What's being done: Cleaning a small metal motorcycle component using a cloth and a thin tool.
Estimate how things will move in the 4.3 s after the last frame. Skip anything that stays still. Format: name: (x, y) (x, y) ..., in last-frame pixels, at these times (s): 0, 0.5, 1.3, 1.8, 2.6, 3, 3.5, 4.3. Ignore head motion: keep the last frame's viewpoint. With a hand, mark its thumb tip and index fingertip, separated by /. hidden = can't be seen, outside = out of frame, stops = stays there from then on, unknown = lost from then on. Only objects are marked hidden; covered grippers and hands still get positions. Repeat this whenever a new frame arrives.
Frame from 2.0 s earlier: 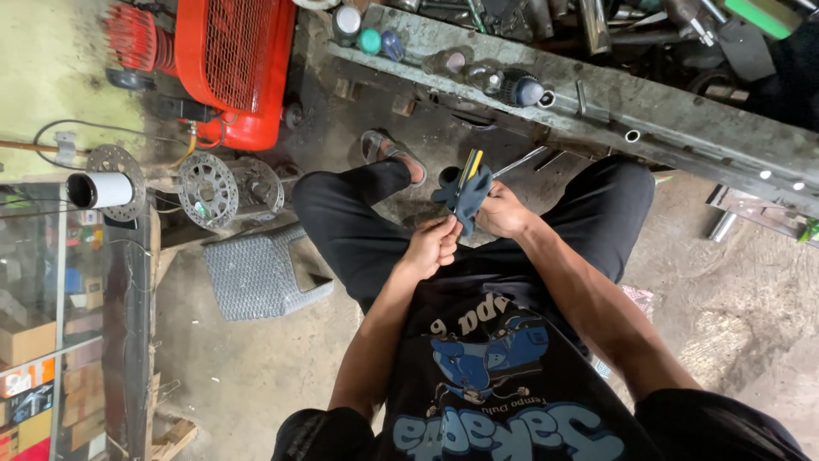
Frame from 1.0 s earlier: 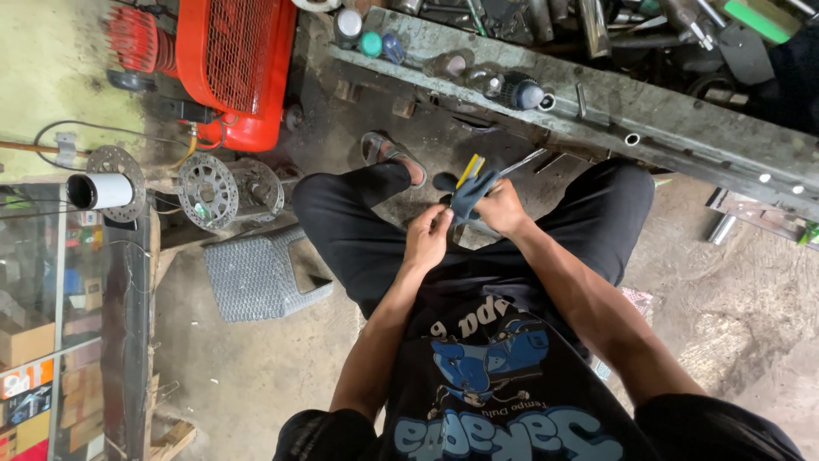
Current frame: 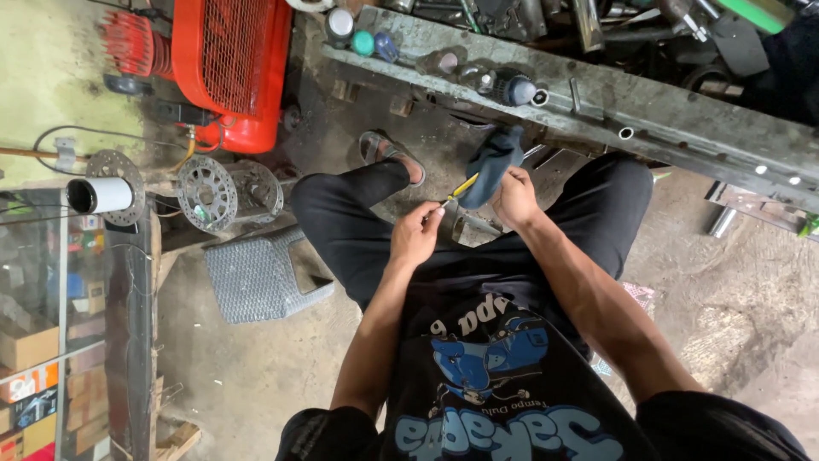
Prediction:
yellow and black screwdriver: (454, 195) (448, 198) (455, 180) (438, 191) (454, 191) (434, 177) (443, 177) (447, 181)
dark blue cloth: (490, 168) (498, 172) (480, 189) (461, 211) (471, 204) (457, 199) (461, 207) (461, 213)
left hand: (441, 210)/(439, 207) (431, 211)/(431, 209) (427, 185)/(423, 168) (439, 189)/(442, 182) (444, 184)/(450, 178) (437, 177)/(434, 177) (442, 181)/(447, 170) (449, 183)/(451, 177)
right hand: (495, 168)/(486, 172) (502, 176)/(492, 171) (471, 195)/(462, 196) (464, 194)/(453, 201) (469, 186)/(456, 195) (460, 195)/(447, 196) stops

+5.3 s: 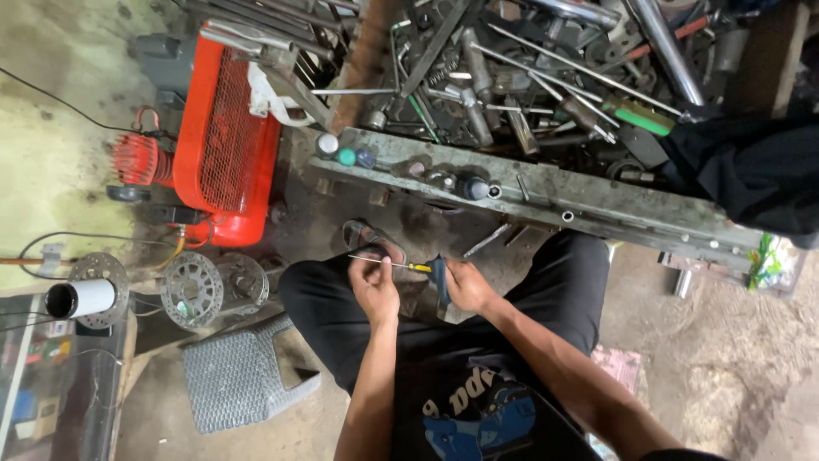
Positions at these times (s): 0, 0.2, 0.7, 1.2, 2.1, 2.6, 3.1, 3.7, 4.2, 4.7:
yellow and black screwdriver: (403, 265) (410, 266) (423, 271) (427, 270) (433, 259) (443, 262) (436, 249) (440, 242) (444, 239) (449, 243)
dark blue cloth: (440, 279) (442, 268) (442, 273) (448, 266) (446, 261) (456, 245) (449, 258) (450, 262) (448, 263) (454, 254)
left hand: (386, 258)/(370, 252) (401, 260)/(368, 247) (425, 272)/(414, 271) (423, 267)/(413, 278) (429, 264)/(431, 266) (437, 270)/(438, 272) (428, 264)/(432, 269) (430, 263)/(432, 264) (432, 261)/(437, 267) (440, 259)/(445, 275)
right hand: (441, 267)/(437, 273) (441, 263)/(445, 268) (444, 261)/(444, 270) (447, 255)/(434, 257) (447, 246)/(437, 245) (458, 233)/(447, 233) (451, 241)/(443, 245) (443, 246)/(436, 248) (446, 248)/(435, 249) (454, 242)/(442, 246)

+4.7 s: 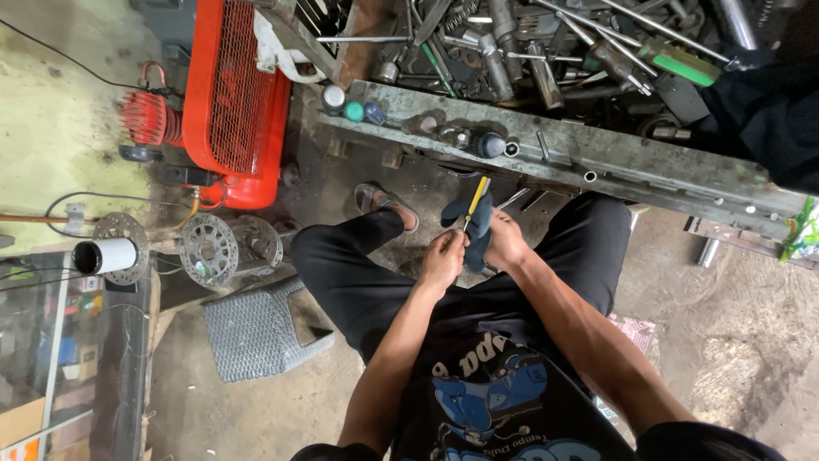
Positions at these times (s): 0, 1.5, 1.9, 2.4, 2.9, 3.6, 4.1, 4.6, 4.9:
yellow and black screwdriver: (470, 214) (462, 254) (460, 253) (433, 252) (432, 246) (431, 236) (431, 233) (429, 232) (423, 233)
dark blue cloth: (475, 225) (462, 219) (461, 219) (494, 226) (454, 247) (462, 252) (475, 254) (456, 255) (451, 261)
left hand: (459, 231)/(464, 247) (455, 255)/(457, 273) (452, 261)/(451, 283) (410, 265)/(401, 272) (426, 269)/(419, 267) (404, 259)/(391, 235) (402, 244)/(410, 241) (415, 236)/(419, 226) (411, 234)/(411, 222)
right hand: (475, 212)/(463, 217) (486, 187)/(453, 194) (474, 191)/(458, 208) (497, 193)/(487, 198) (463, 256)/(465, 240) (470, 232)/(475, 240) (495, 232)/(469, 232) (466, 255)/(455, 245) (483, 252)/(463, 247)

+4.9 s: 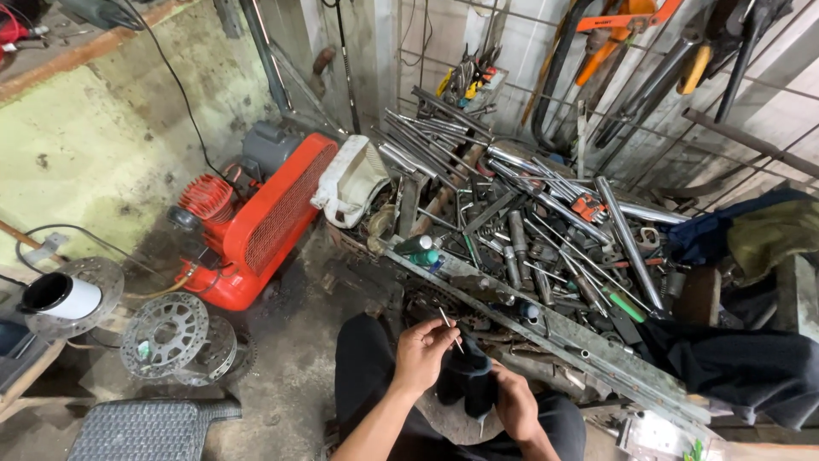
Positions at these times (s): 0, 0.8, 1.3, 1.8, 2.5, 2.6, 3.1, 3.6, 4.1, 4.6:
dark blue cloth: (466, 376) (457, 381) (468, 382) (469, 377) (471, 376) (469, 379) (462, 384) (456, 392) (462, 371) (452, 387)
left hand: (455, 334)/(456, 326) (464, 342)/(463, 336) (471, 348)/(477, 342) (473, 348)/(476, 339) (469, 350)/(476, 341) (470, 352)/(476, 342) (466, 356)/(467, 352) (461, 348)/(464, 342) (444, 337)/(444, 329) (451, 348)/(452, 342)
right hand: (496, 375)/(479, 367) (466, 373)/(461, 361) (475, 376)/(472, 360) (473, 376)/(474, 360) (478, 376)/(477, 365) (476, 377)/(476, 364) (468, 381)/(464, 374) (471, 375)/(464, 379) (472, 381)/(467, 376) (460, 377)/(455, 379)

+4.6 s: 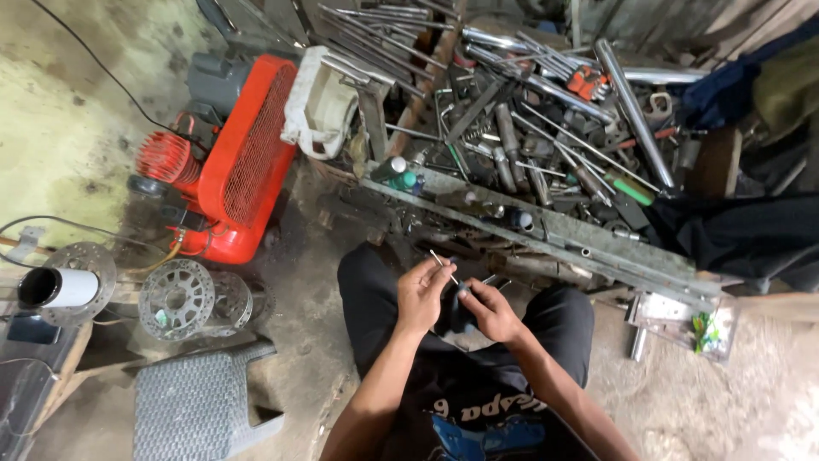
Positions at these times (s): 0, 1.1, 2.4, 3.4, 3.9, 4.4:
yellow and black screwdriver: (452, 275) (449, 281) (442, 281) (441, 291) (443, 296) (447, 286)
dark blue cloth: (456, 307) (460, 304) (470, 310) (475, 298) stops
left hand: (447, 271)/(448, 264) (444, 274)/(443, 269) (419, 272)/(404, 262) (450, 297)/(438, 287) (451, 299)/(443, 294) (449, 288)/(448, 287)
right hand: (461, 296)/(458, 299) (469, 286)/(473, 298) (475, 289)/(471, 297) (479, 293)/(469, 288) (479, 287)/(469, 288) (489, 272)/(476, 271)

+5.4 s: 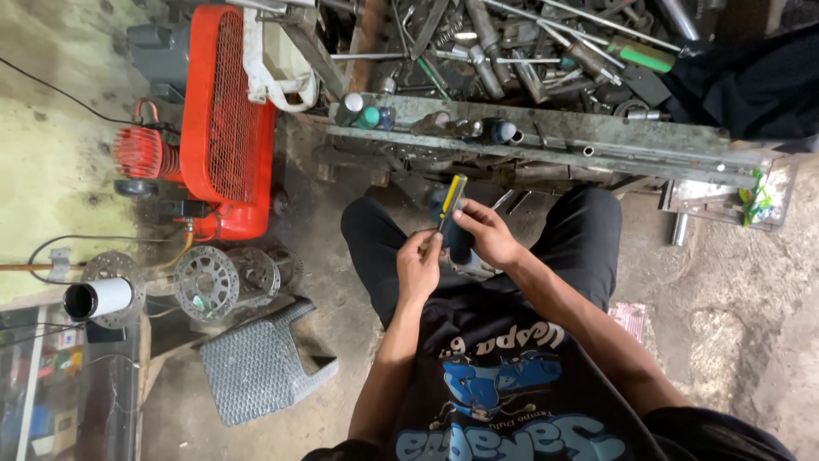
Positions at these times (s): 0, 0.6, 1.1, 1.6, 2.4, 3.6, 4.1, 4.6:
yellow and black screwdriver: (445, 215) (441, 193) (457, 203) (470, 201) (437, 232) (459, 221) (454, 225) (397, 221)
dark blue cloth: (459, 237) (461, 199) (462, 219) (474, 222) (460, 218) (477, 219) (473, 225) (480, 217)
left hand: (440, 237)/(443, 235) (433, 233)/(437, 234) (448, 224)/(449, 237) (456, 223)/(452, 239) (434, 245)/(427, 248) (461, 249)/(456, 242) (447, 234)/(443, 230) (406, 224)/(393, 213)
right hand: (461, 212)/(450, 206) (453, 230)/(449, 217) (473, 198)/(464, 194) (488, 196)/(479, 189) (448, 251)/(440, 237) (483, 211)/(478, 209) (483, 208)/(474, 213) (497, 211)/(489, 215)

